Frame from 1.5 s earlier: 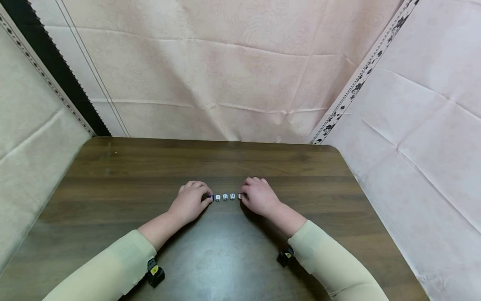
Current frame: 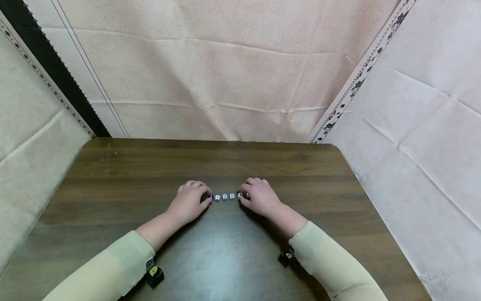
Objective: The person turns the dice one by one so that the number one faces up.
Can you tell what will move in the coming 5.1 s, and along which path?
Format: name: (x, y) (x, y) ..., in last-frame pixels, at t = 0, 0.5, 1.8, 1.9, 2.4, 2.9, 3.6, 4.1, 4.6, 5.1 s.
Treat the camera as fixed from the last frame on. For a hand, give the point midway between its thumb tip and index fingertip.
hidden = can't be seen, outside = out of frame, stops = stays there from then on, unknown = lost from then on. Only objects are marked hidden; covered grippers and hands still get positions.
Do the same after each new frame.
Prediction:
left hand: (210, 197) (208, 193) (222, 194) (222, 194) (222, 195) (221, 196) (220, 196) (221, 196) (224, 195) (229, 194)
right hand: (237, 195) (237, 194) (269, 194) (269, 194) (266, 194) stops

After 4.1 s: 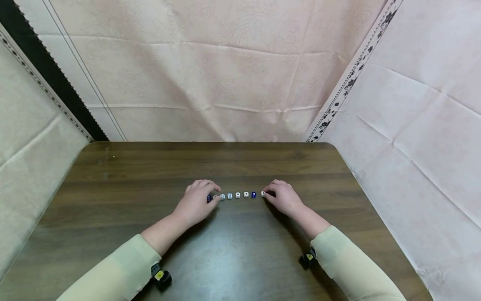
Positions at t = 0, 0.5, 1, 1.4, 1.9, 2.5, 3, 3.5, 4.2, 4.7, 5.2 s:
left hand: (219, 195) (221, 194) (226, 193) (227, 194) (229, 195) stops

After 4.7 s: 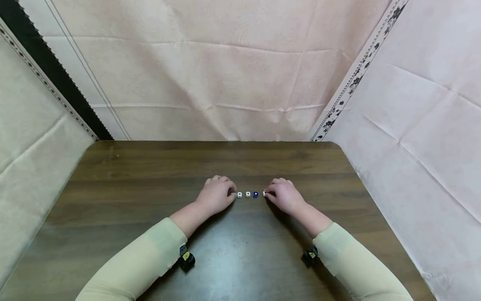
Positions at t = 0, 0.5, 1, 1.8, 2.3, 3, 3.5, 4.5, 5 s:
left hand: (234, 194) (232, 196) (232, 197) (232, 195) (233, 195) (231, 194) (225, 196) stops

